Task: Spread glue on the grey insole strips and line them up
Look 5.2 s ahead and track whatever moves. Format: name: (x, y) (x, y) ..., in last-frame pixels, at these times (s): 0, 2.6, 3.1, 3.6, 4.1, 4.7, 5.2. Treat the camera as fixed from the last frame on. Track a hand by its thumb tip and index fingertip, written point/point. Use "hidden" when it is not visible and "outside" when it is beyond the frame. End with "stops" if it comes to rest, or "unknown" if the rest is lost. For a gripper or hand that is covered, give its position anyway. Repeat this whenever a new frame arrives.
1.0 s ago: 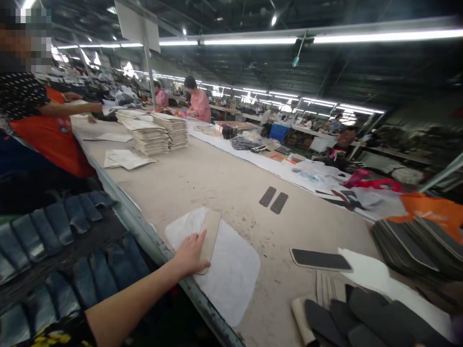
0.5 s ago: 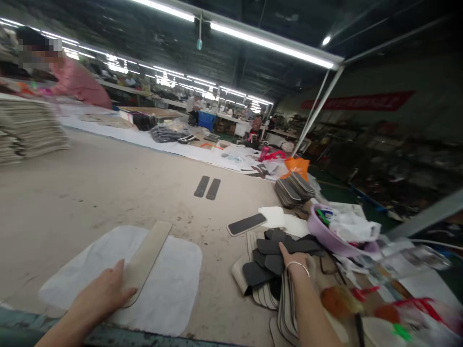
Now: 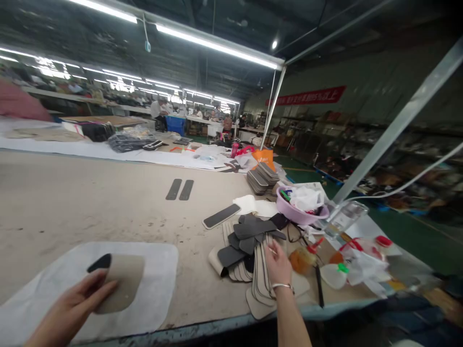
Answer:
beige insole strip: (119, 281) (250, 271) stops
glue bottle with red nozzle: (303, 258) hidden (309, 251) (262, 277) (189, 317) (151, 323) (157, 322)
grey insole strip: (255, 228) (258, 228) (232, 215) (157, 289) (152, 290) stops
left hand: (115, 281)/(116, 276) (241, 232)/(240, 228) (208, 222)/(205, 224) (125, 296)/(127, 289) (101, 334)/(112, 323) stops

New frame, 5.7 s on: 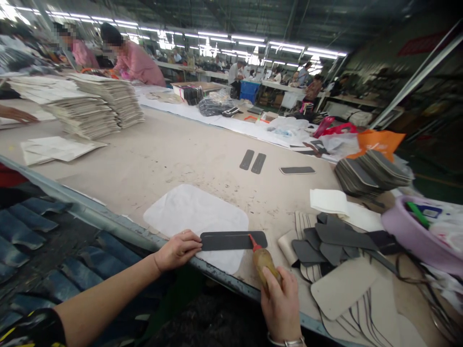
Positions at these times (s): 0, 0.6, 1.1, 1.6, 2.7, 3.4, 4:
glue bottle with red nozzle: (265, 268) (236, 275) (223, 276) (275, 276) (245, 283) (277, 260) (269, 271)
right hand: (268, 280)/(264, 269) (243, 291)/(237, 285) (231, 292)/(220, 284) (274, 286)/(276, 277) (248, 295)/(244, 284) (273, 266)/(276, 259) (266, 282)/(267, 272)

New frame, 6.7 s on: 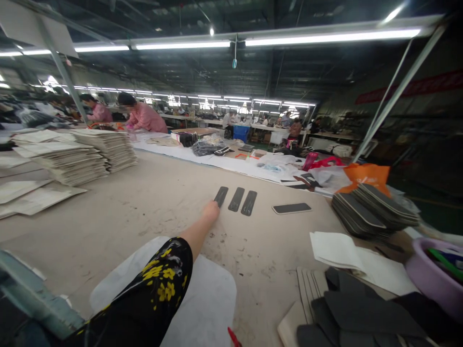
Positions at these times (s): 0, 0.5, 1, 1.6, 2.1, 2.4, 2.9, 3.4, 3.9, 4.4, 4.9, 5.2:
grey insole strip: (373, 314) (373, 314) (373, 314) (372, 313) (373, 294) (309, 328) outside (211, 344) (210, 343) stops
left hand: (220, 208)/(217, 208) (227, 207)/(223, 207) (249, 224)/(248, 223) (336, 309)/(328, 299) (341, 291)/(333, 288) (255, 297)/(250, 293) (161, 346)/(173, 334) outside outside outside outside outside

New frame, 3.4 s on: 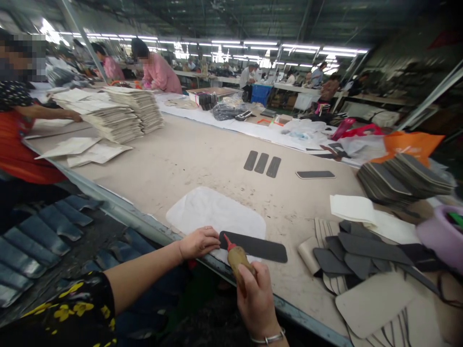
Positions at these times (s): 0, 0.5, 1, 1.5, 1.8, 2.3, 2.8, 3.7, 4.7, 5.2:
glue bottle with red nozzle: (241, 267) (259, 273) (296, 286) (242, 267) (252, 268) (290, 282) (246, 267) (238, 276) (269, 283) (289, 286)
right hand: (245, 277)/(239, 267) (262, 284)/(255, 275) (294, 295)/(295, 286) (245, 279)/(239, 270) (255, 280)/(249, 271) (289, 290)/(291, 281) (251, 277)/(244, 269) (243, 290)/(237, 279) (271, 297)/(269, 286) (286, 297)/(287, 285)

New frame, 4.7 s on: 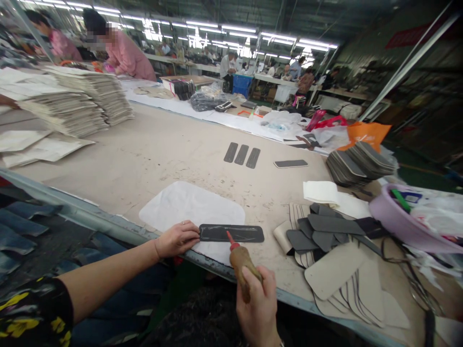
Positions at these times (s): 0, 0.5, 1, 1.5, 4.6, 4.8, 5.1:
glue bottle with red nozzle: (244, 268) (264, 267) (265, 263) (279, 264) (284, 262) (287, 265) (306, 279)
grey insole strip: (231, 233) (231, 233) (231, 232) (230, 232) hidden (223, 150) (223, 150)
right hand: (246, 281)/(243, 270) (261, 278)/(261, 267) (265, 275)/(265, 265) (276, 271)/(280, 263) (297, 269)/(294, 262) (300, 273)/(297, 263) (325, 289)/(317, 274)

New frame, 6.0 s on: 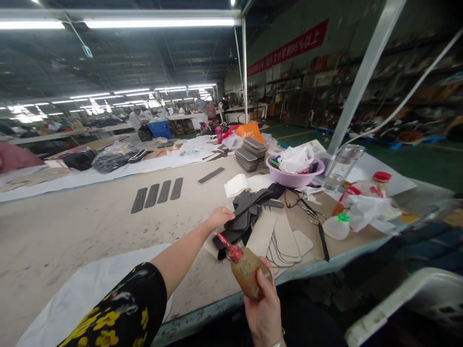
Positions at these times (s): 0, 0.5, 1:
grey insole strip: (247, 203) (242, 206) (220, 204)
left hand: (234, 217)/(234, 219) (232, 214)/(229, 215) (204, 206)/(205, 206)

